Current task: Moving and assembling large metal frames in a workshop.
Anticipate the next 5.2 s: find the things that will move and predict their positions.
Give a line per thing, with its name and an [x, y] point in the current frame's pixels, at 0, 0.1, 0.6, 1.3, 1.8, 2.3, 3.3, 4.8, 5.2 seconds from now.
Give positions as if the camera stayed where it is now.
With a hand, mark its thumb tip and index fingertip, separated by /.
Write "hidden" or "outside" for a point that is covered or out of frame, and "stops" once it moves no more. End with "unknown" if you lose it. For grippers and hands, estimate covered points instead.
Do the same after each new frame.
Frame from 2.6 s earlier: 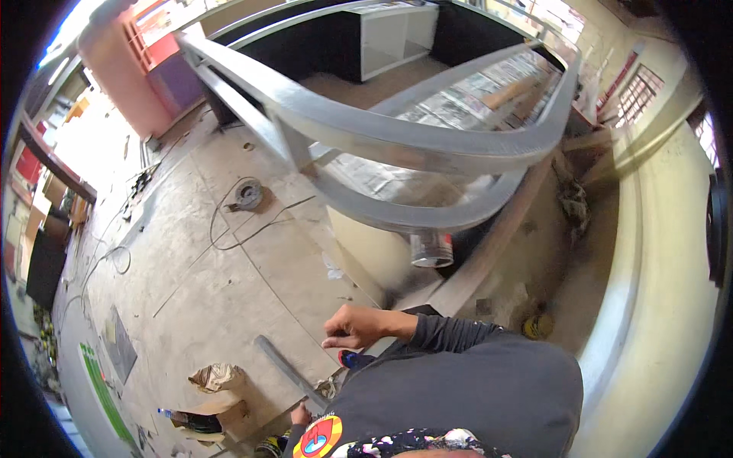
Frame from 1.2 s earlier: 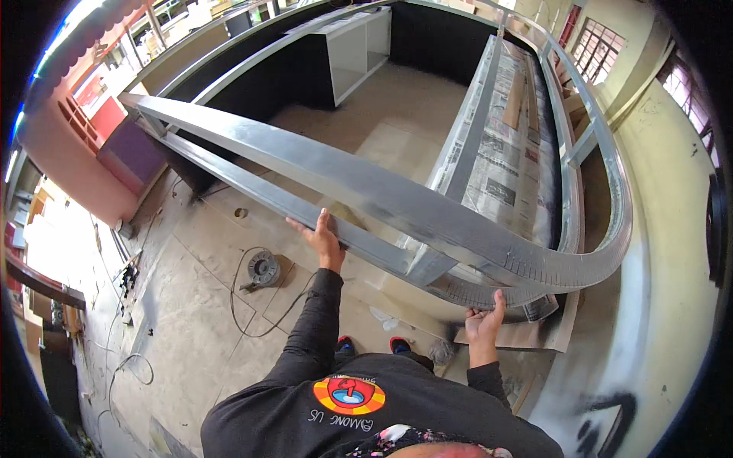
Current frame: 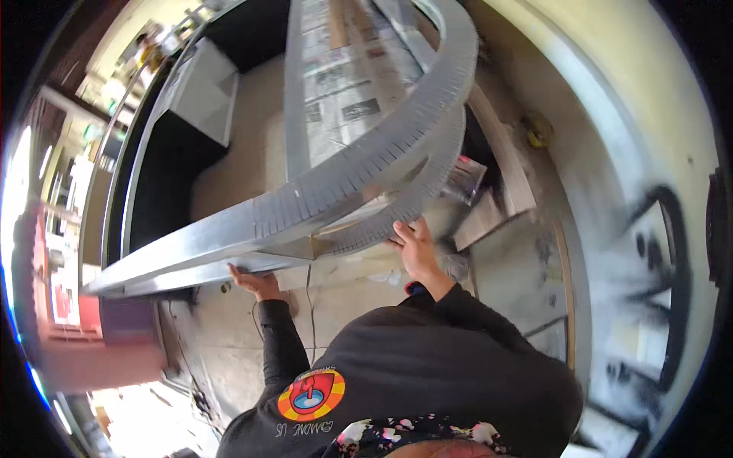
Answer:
large silver metal tube frame: [326, 192] [332, 189] [223, 87] [223, 87] [223, 87] [223, 87] [223, 87] [110, 242] [113, 250]
left hand: [229, 261]/[234, 247] [228, 264]/[234, 250] [345, 366]/[352, 369] [343, 388]/[349, 387] [279, 410]/[286, 409] [253, 421]/[259, 420] [128, 309]/[127, 306] [131, 299]/[125, 286] [124, 286]/[120, 273]
right hand: [400, 219]/[403, 208] [405, 225]/[407, 207] [396, 266]/[397, 262] [285, 306]/[288, 309] [304, 285]/[309, 288] [202, 322]/[206, 323] [130, 296]/[134, 294] [123, 286]/[126, 283] [124, 287]/[129, 284]

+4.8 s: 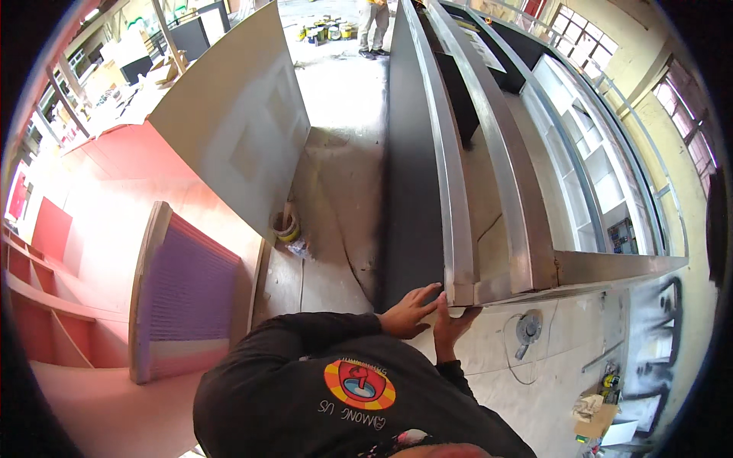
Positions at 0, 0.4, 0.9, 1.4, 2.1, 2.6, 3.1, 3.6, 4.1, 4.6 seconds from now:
large silver metal tube frame: [521, 195] [514, 212] [530, 229] [519, 193] [520, 193] [501, 201] [499, 195] [507, 194] stops
left hand: [426, 323]/[445, 294] [412, 290]/[432, 258] [441, 326]/[436, 276] [438, 328]/[439, 281] [436, 333]/[440, 285] [439, 321]/[433, 280] [439, 316]/[434, 278] stops
right hand: [444, 292]/[477, 289] [436, 295]/[475, 291] [446, 312]/[476, 290] [447, 312]/[477, 286] [448, 309]/[476, 289] [477, 298]/[473, 287] stops

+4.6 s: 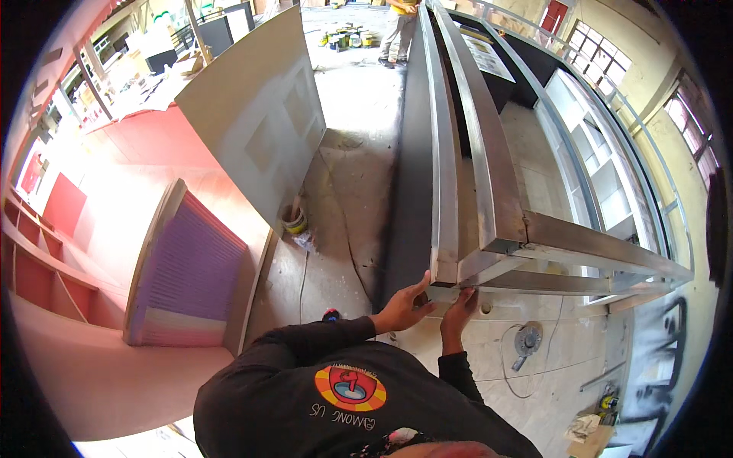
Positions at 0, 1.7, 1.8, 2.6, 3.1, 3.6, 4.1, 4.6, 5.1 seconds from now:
large silver metal tube frame: [502, 189] [505, 191] [500, 191] [493, 185] [504, 217] [488, 221] [489, 196] [494, 198] [498, 207]
left hand: [431, 303]/[427, 265] [395, 258]/[392, 233] [318, 204]/[321, 193] [434, 271]/[429, 238] [425, 280]/[462, 251] [419, 275]/[455, 262] [425, 271]/[465, 262] stops
right hand: [471, 284]/[470, 278] [471, 283]/[469, 280] [466, 281]/[465, 279] [496, 285]/[485, 268] [514, 277]/[504, 258] [507, 276]/[510, 277] [508, 272]/[509, 274] [512, 272]/[513, 272] [515, 273]/[517, 274]

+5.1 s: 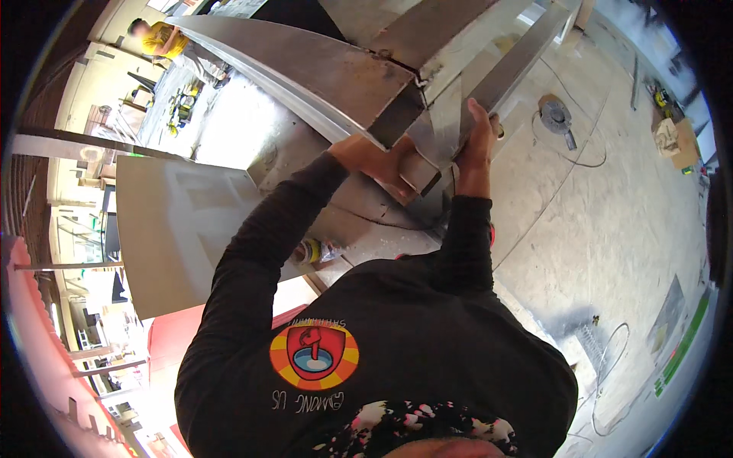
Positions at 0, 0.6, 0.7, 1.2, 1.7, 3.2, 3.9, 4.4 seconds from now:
large silver metal tube frame: [389, 71] [424, 67] [425, 65] [425, 69] [427, 77] [405, 45] stops
left hand: [408, 185]/[420, 143] [411, 199]/[422, 151] [409, 200]/[423, 149] [410, 202]/[417, 153] [414, 210]/[420, 151] [431, 190]/[389, 183] [431, 192]/[390, 183] [433, 193]/[399, 184]
right hand: [474, 99]/[479, 95] [483, 102]/[482, 96] [483, 102]/[482, 96] [480, 102]/[474, 97] [483, 108]/[480, 102] [509, 60]/[485, 59] stops

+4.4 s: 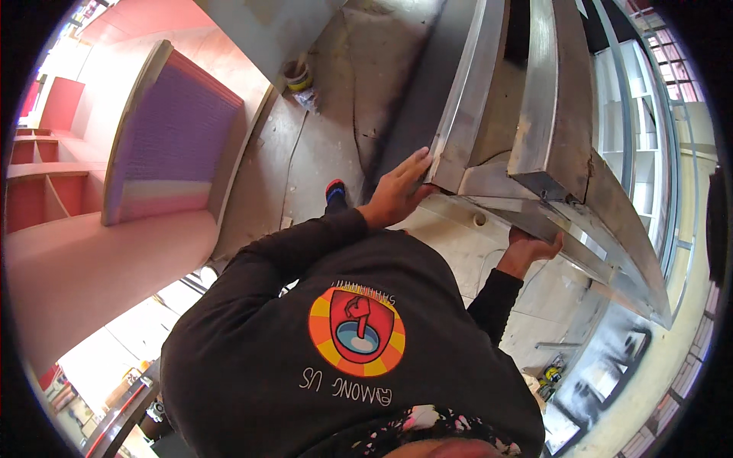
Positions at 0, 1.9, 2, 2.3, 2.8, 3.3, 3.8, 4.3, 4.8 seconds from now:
large silver metal tube frame: [558, 137] [539, 118] [538, 117] [542, 116] [538, 113] [449, 125] [430, 115] [420, 129] [418, 142]
left hand: [429, 186]/[428, 152] [422, 184]/[426, 152] [422, 184]/[426, 152] [424, 185]/[427, 153] [423, 184]/[424, 154] [398, 182]/[400, 169] [401, 180]/[401, 164] [394, 182]/[391, 172] [392, 182]/[391, 175]
right hand: [564, 230]/[557, 206] [559, 232]/[552, 207] [559, 231]/[552, 207] [560, 231]/[552, 206] [559, 231]/[552, 207] [545, 229]/[537, 204] [545, 235]/[535, 207] [522, 229]/[517, 198] [520, 224]/[515, 190]

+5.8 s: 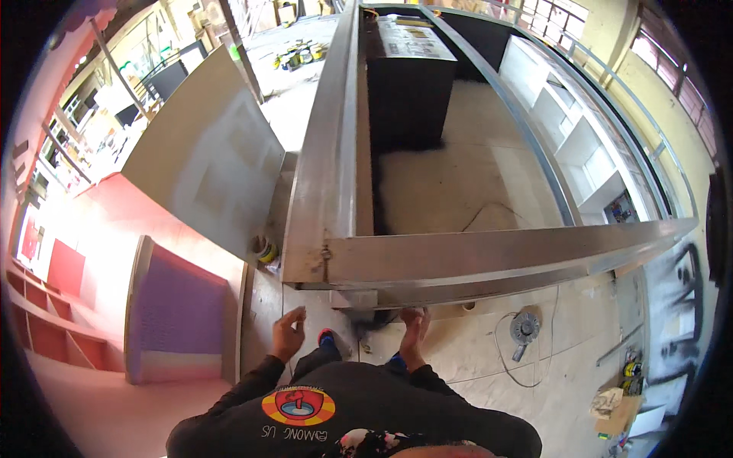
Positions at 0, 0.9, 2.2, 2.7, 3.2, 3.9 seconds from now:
left hand: [303, 316]/[301, 304] [250, 340]/[248, 343] [257, 226]/[257, 226] [308, 93]/[309, 97] [271, 127]/[272, 132] [313, 45]/[314, 49]
right hand: [423, 310]/[421, 299] [300, 303]/[302, 310] [305, 130]/[299, 134] [334, 96]/[331, 97] [336, 62]/[335, 63] [337, 46]/[335, 45]

